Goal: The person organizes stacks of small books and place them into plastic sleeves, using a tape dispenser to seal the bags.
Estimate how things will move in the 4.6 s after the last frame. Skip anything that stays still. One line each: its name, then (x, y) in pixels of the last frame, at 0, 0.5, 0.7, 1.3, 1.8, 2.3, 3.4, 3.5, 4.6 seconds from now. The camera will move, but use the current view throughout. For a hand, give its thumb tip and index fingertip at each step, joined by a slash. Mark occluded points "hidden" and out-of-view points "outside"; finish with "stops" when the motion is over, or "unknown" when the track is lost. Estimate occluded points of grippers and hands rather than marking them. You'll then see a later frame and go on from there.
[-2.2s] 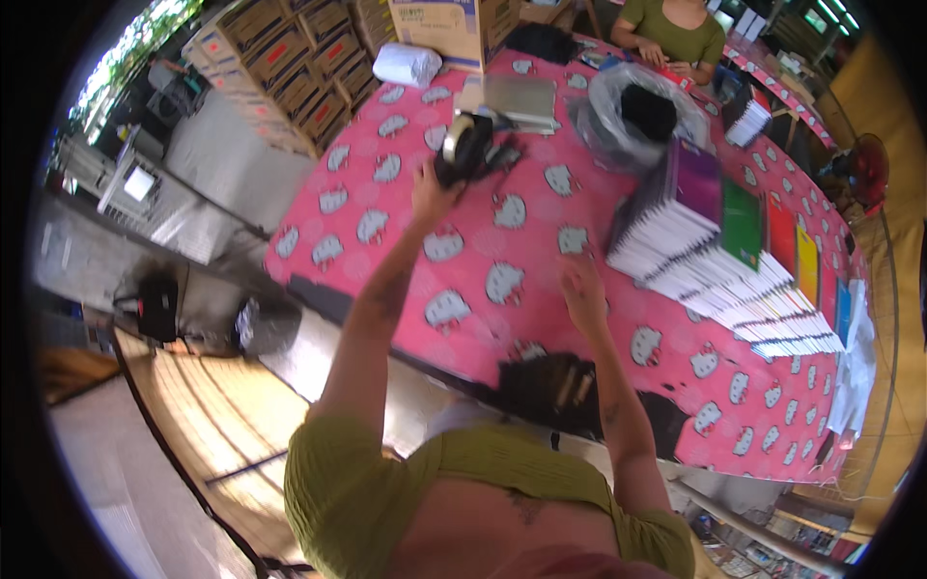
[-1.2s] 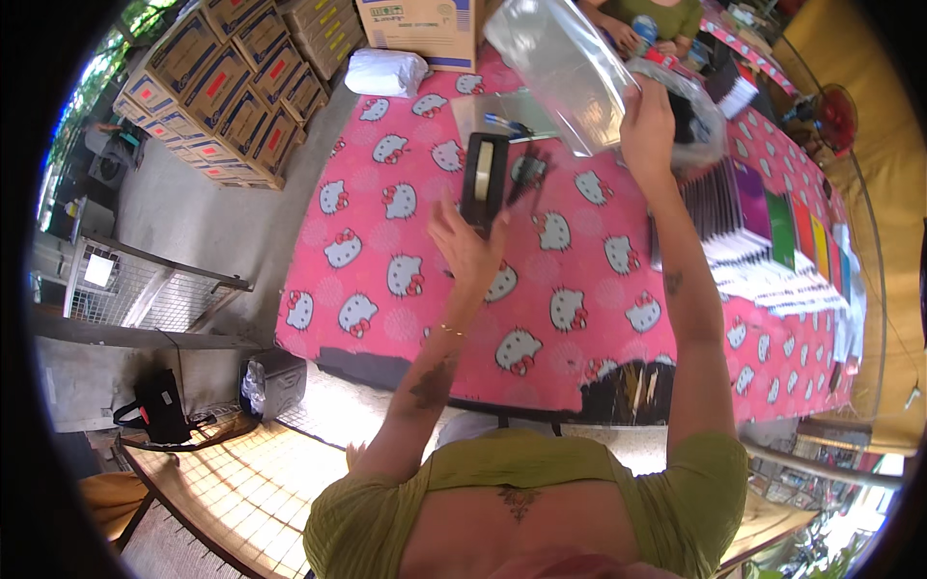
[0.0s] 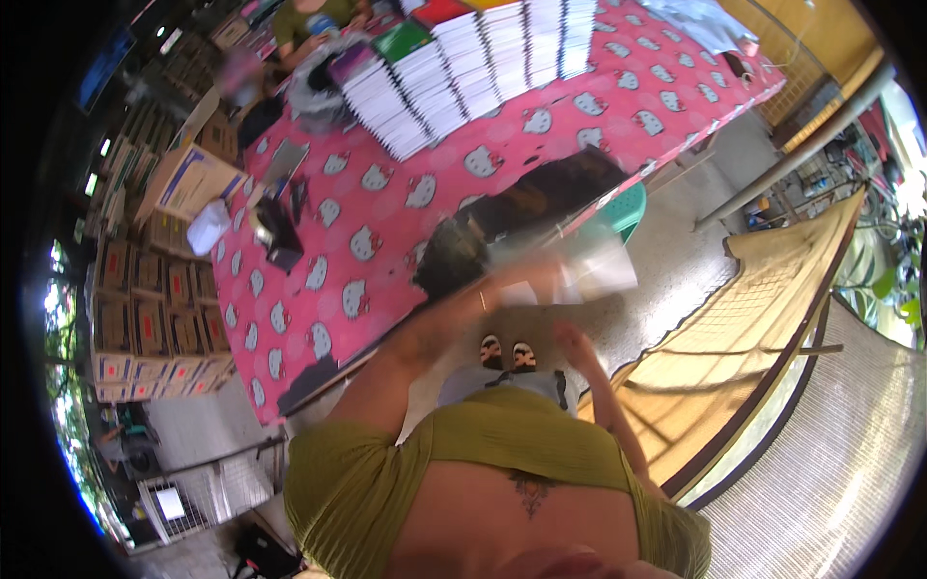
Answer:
stack of clear plastic sleeves: (565, 268) (612, 164) (626, 327) (459, 307) (413, 397) (235, 479) (241, 291) (249, 283) (333, 237)
left hand: (515, 241)/(514, 242) (568, 162)/(563, 158) (629, 272)/(631, 269) (425, 296)/(429, 292) (390, 398)/(390, 396) (252, 501)/(245, 492) (242, 311)/(246, 311) (250, 309)/(251, 309) (311, 253)/(320, 244)
right hand: (555, 343)/(558, 330) (563, 371)/(567, 362) (573, 367)/(575, 359) (572, 337)/(568, 332) (452, 221)/(454, 192) (292, 322)/(282, 291) (383, 208)/(386, 177) (391, 207)/(394, 176) (712, 174)/(710, 188)

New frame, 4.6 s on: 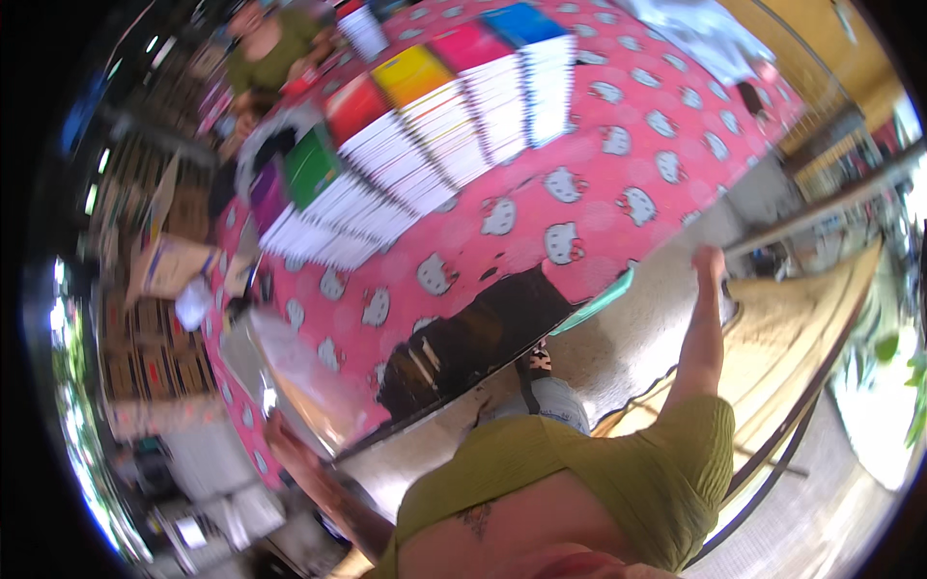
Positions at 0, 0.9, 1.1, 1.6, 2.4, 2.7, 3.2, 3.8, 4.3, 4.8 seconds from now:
black tape dispenser: (239, 308) (239, 308) (239, 308) (250, 324) (221, 410) (254, 353) stops
stack of clear plastic sleeves: (290, 384) (366, 374) (366, 374) (366, 374) (366, 374) (366, 374) (366, 374) (366, 374) (373, 369) (376, 369)
bunch of black spiral coils: hidden (273, 265) (270, 242) hidden hidden hidden hidden hidden hidden hidden
left hand: (274, 404)/(280, 389) (288, 284)/(274, 275) (275, 263)/(267, 248) (269, 347)/(241, 346) (233, 437)/(217, 432) (276, 376)/(248, 370) (495, 403)/(499, 377) (501, 384)/(456, 358) (359, 369)/(339, 348) (373, 382)/(353, 359)
right hand: (706, 239)/(703, 252) (507, 403)/(510, 389) (517, 415)/(521, 403) (397, 369)/(398, 354) (365, 540)/(359, 534) (300, 398)/(286, 425) (545, 423)/(496, 384) (526, 445)/(483, 404) (393, 318)/(396, 292) (385, 304)/(396, 287)

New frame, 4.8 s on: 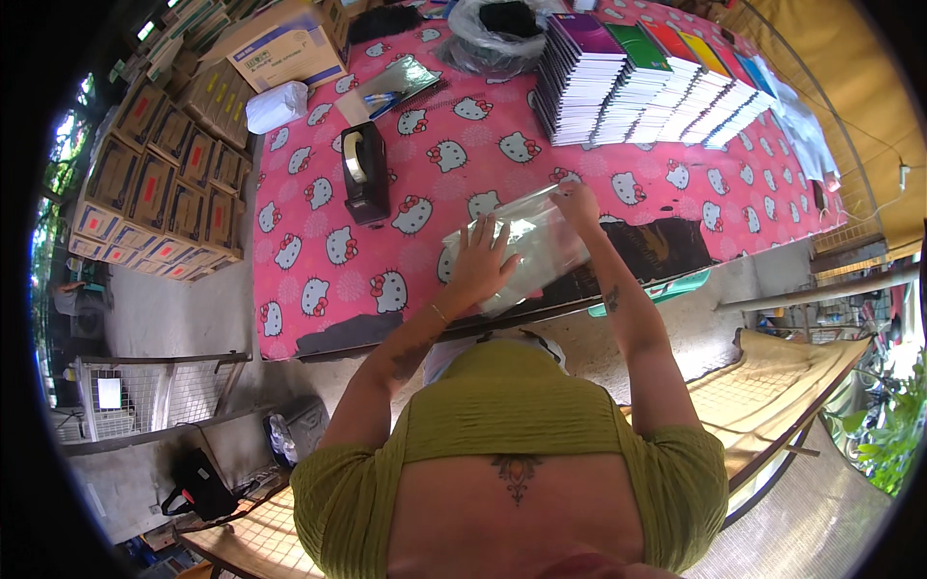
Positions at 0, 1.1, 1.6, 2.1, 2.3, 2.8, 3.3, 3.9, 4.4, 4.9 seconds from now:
stack of clear plastic sleeves: (519, 249) (518, 236) (527, 240) (526, 238) (525, 239) (526, 240) (527, 240) (451, 160) (489, 209) (485, 205)
clear plastic sleeve: hidden hidden hidden hidden hidden hidden hidden (645, 238) (789, 227) (755, 187)
left hand: (516, 259)/(505, 227) (551, 186)/(544, 171) (564, 275)/(561, 249) (560, 269)/(559, 254) (558, 266)/(556, 255) (558, 264)/(555, 250) (556, 260)/(553, 254) (410, 111)/(411, 114) (490, 147)/(482, 147) (470, 149)/(460, 147)
right hand: (551, 194)/(563, 186) (548, 241)/(550, 219) (575, 276)/(578, 259) (573, 270)/(572, 263) (573, 267)/(572, 264) (572, 265)/(570, 267) (577, 263)/(572, 264) (705, 257)/(704, 245) (814, 232)/(815, 226) (721, 172)/(731, 169)

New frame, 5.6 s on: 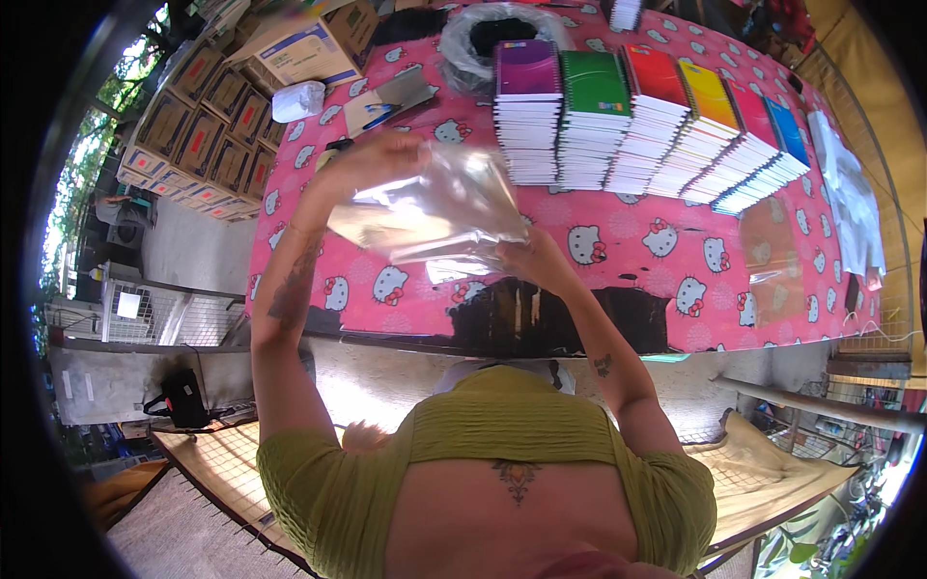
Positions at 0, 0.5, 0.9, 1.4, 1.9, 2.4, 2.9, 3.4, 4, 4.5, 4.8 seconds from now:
stack of clear plastic sleeves: (456, 232) (448, 288) (441, 296) (441, 296) (438, 295) (420, 287) (422, 271) stops
clear plastic sleeve: (420, 203) (300, 160) (319, 238) (438, 227) (428, 226) (422, 209) stops
blue spiral notebook: (786, 130) (786, 130) (786, 130) (786, 130) (786, 130) (786, 130) (786, 130) (670, 280) (736, 311) stops
pink spiral notebook: (750, 111) (750, 111) (750, 111) (750, 111) (750, 111) (750, 111) (750, 111) (783, 126) (664, 282) (743, 319) (743, 319)
yellow spiral notebook: (707, 94) (707, 94) (707, 94) (707, 94) (707, 94) (707, 94) (707, 94) (707, 94) (707, 94) (726, 148) (652, 277)
red spiral notebook: (656, 75) (656, 75) (656, 75) (656, 75) (656, 75) (656, 75) (656, 75) (656, 75) (656, 75) (679, 81) (676, 286)
left hand: (427, 159)/(418, 169) (274, 125)/(295, 120) (313, 187)/(332, 187) (456, 194)/(452, 185) (430, 278)/(422, 246) (424, 257)/(417, 225) (613, 202)/(613, 147) (772, 146)/(795, 139) (642, 289)/(651, 263) (659, 101)/(674, 83) (670, 239)/(654, 229)
right hand: (499, 259)/(498, 235) (495, 270)/(503, 264) (493, 280)/(513, 250) (499, 262)/(517, 239) (492, 261)/(503, 237) (471, 250)/(489, 222) (782, 181)/(804, 152) (646, 308)/(655, 289) (698, 238)/(715, 224) (716, 195)/(711, 167) (654, 284)/(656, 273)

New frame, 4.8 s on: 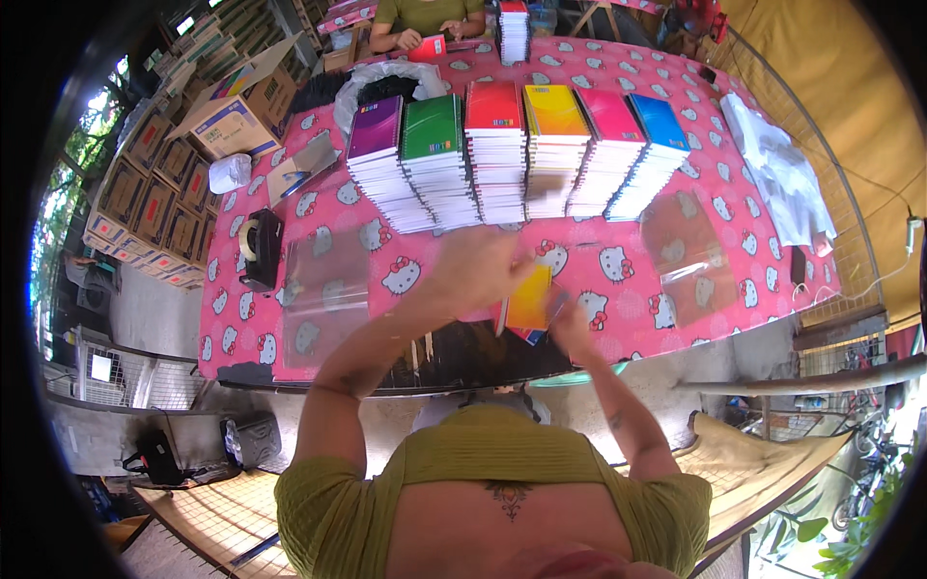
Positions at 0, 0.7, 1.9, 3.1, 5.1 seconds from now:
red spiral notebook: (504, 301) (505, 344) stops
yellow spiral notebook: (562, 114) (562, 114) (574, 243) (599, 305) (543, 290)
green spiral notebook: (432, 126) (429, 128) (512, 309) (512, 309) hidden
green spiral notebook: hidden hidden (437, 125) (438, 383) (513, 341)
red spiral notebook: (494, 106) (494, 106) (494, 106) (494, 106) (512, 297)
left hand: (524, 258)/(510, 251) (437, 161)/(444, 141) (496, 290)/(501, 271) (456, 359)/(447, 341) (501, 339)/(512, 319)
right hand: (548, 306)/(548, 294) (572, 206)/(577, 178) (598, 261)/(594, 250) (618, 308)/(625, 303) (555, 295)/(568, 282)

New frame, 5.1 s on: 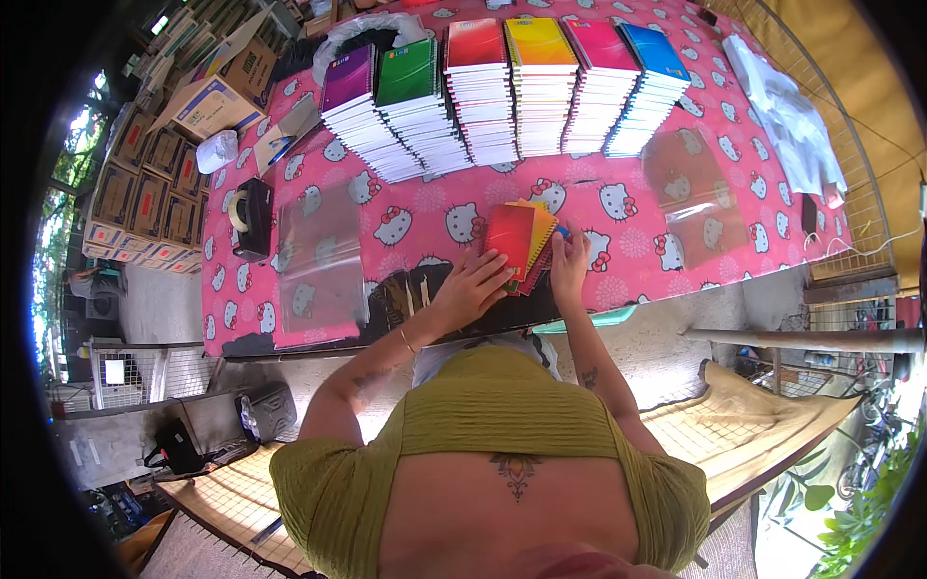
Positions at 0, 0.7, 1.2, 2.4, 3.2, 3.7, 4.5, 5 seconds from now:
red spiral notebook: (507, 240) (472, 234) (504, 243) hidden hidden hidden hidden hidden
blue spiral notebook: (655, 51) (658, 56) (565, 197) (539, 239) (457, 262) (460, 268) (451, 272) (464, 273)
purple spiral notebook: (348, 77) (348, 77) (348, 77) (500, 248) (436, 270) (430, 278) (437, 283) (451, 282)
left hand: (498, 286)/(508, 264) (400, 164)/(378, 130) (491, 245)/(481, 217) (498, 225)/(487, 211) (450, 279)/(431, 227) (461, 279)/(445, 227) (446, 289)/(434, 240) (471, 292)/(452, 224)
right hand: (554, 237)/(568, 224) (693, 96)/(695, 76) (590, 199)/(592, 190) (544, 247)/(559, 238) (478, 262)/(500, 204) (436, 270)/(477, 219) (438, 283)/(460, 237) (443, 274)/(462, 234)

